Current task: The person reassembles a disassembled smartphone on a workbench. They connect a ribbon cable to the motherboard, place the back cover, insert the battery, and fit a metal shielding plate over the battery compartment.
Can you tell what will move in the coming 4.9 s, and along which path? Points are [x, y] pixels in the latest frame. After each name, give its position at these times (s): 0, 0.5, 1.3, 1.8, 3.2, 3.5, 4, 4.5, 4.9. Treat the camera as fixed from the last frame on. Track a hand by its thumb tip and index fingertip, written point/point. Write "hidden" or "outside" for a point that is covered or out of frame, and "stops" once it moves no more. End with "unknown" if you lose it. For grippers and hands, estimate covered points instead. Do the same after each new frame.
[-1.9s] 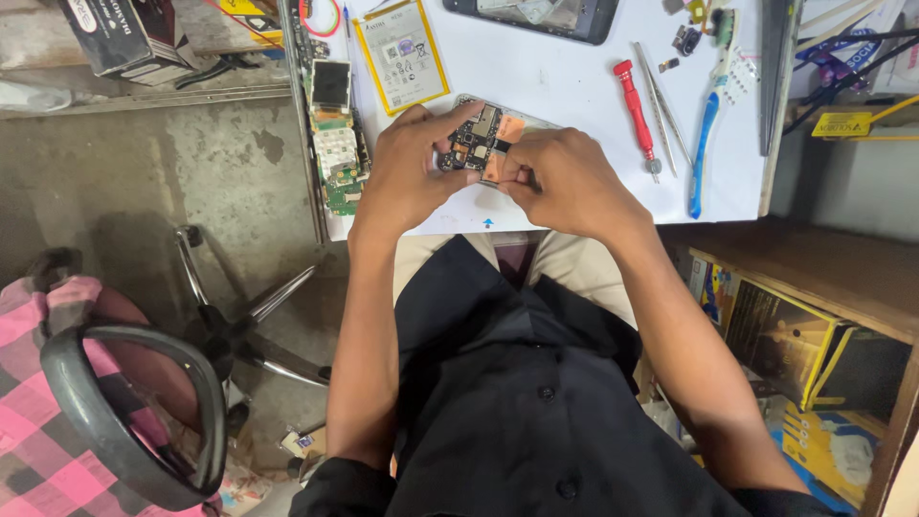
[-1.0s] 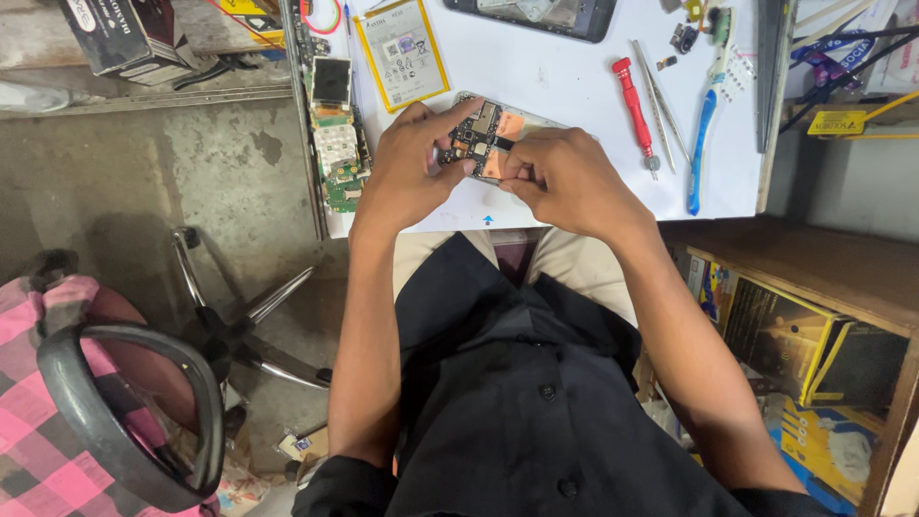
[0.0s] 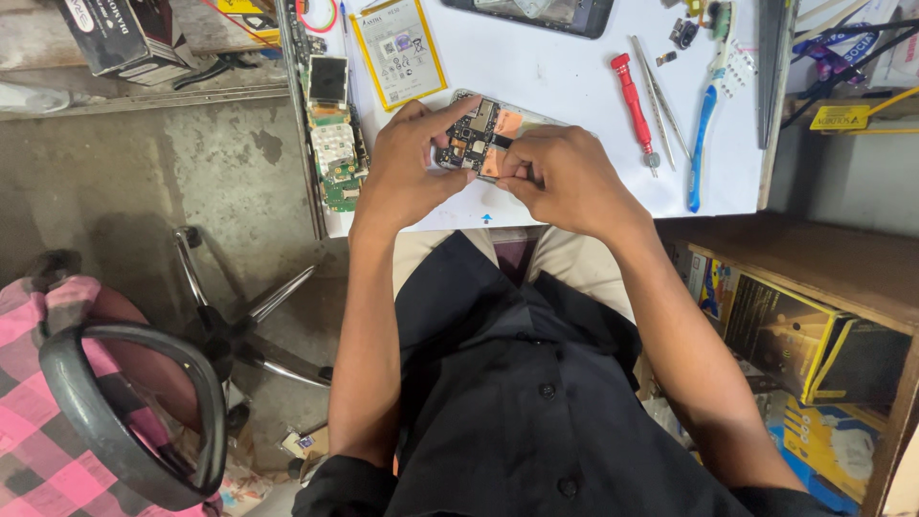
opened smartphone chassis: [501, 141] [500, 142] [498, 141] [502, 142] [518, 150] stops
left hand: [468, 180]/[475, 96] [469, 183]/[474, 94] [468, 180]/[476, 97] [470, 180]/[476, 97] [495, 180]/[481, 95] [493, 180]/[478, 96] [542, 182]/[537, 172] [553, 187]/[534, 179] [553, 190]/[535, 183]
right hand: [506, 185]/[511, 174] [503, 185]/[508, 174] [502, 184]/[507, 172] [504, 186]/[508, 176] [575, 205]/[574, 191] [577, 205]/[568, 194] [578, 201]/[569, 190] [569, 198]/[569, 187] [571, 209]/[588, 185]

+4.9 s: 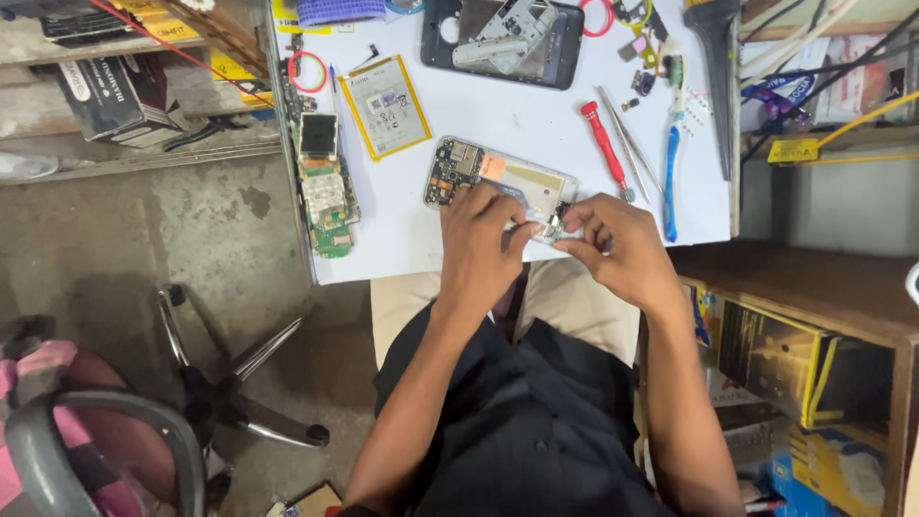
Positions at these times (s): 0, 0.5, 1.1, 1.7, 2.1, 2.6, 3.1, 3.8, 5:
right hand: [556, 246]/[570, 222] [560, 243]/[565, 226] [560, 241]/[564, 225] [578, 238]/[559, 229] [575, 242]/[557, 231] [571, 234]/[568, 217] [552, 261]/[562, 236] [558, 237]/[557, 226] [569, 238]/[576, 219]

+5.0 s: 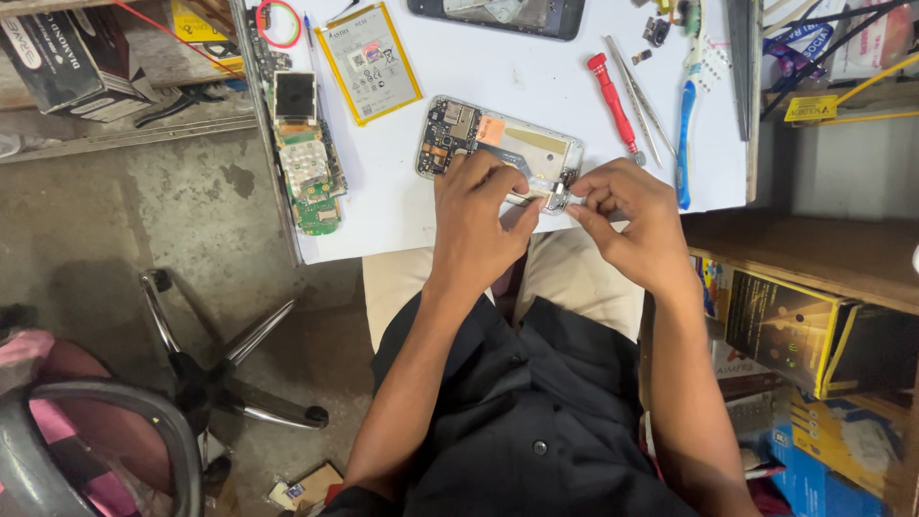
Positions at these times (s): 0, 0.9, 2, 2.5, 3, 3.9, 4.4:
left hand: [540, 205]/[523, 196] [544, 205]/[527, 193] [541, 205]/[547, 196] stops

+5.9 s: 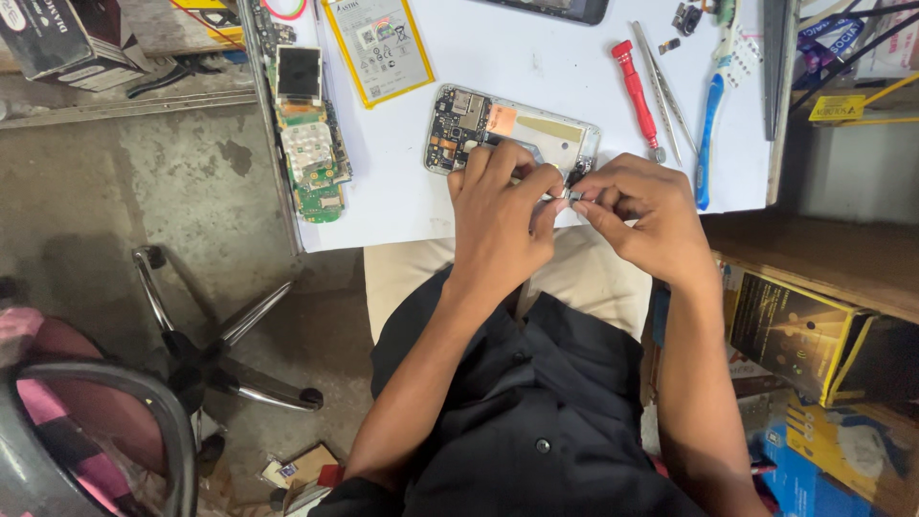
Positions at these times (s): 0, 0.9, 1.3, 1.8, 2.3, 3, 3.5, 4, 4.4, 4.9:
left hand: [560, 210]/[556, 197] [557, 210]/[552, 196] [558, 208]/[553, 193] [550, 208]/[552, 188] [550, 208]/[552, 187] [543, 194]/[546, 183] [550, 203]/[554, 200] stops
right hand: [581, 207]/[581, 190] [585, 197]/[587, 189] [577, 201]/[577, 185] [589, 198]/[577, 186] [591, 200]/[579, 185] [579, 196]/[583, 186] [579, 205]/[586, 176] [584, 202]/[590, 185] [564, 236]/[583, 197] [562, 230]/[569, 207]

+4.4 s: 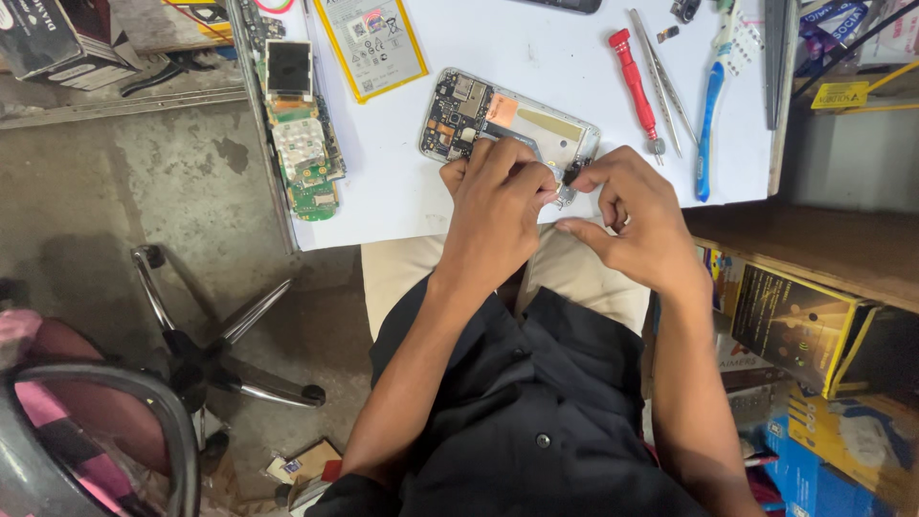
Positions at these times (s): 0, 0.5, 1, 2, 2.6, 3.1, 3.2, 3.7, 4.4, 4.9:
right hand: [563, 230]/[582, 190] [561, 224]/[568, 201] [564, 212]/[566, 193] [568, 200]/[569, 193] [565, 202]/[577, 185] [564, 201]/[592, 182] [564, 203]/[592, 181] [562, 200]/[590, 177] [571, 200]/[588, 182] [576, 194]/[589, 183]

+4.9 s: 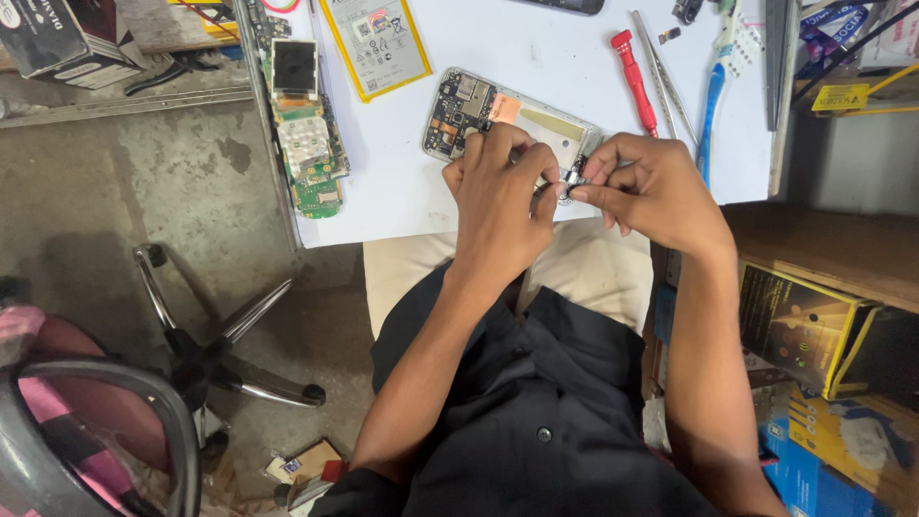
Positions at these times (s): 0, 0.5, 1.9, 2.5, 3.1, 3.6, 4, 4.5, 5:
right hand: [578, 195]/[590, 184] [575, 193]/[591, 184] [572, 179]/[590, 178] [573, 180]/[590, 180] [576, 185]/[585, 177] [578, 191]/[585, 185] [586, 193]/[585, 184] [583, 184]/[590, 179] [606, 131]/[612, 109]

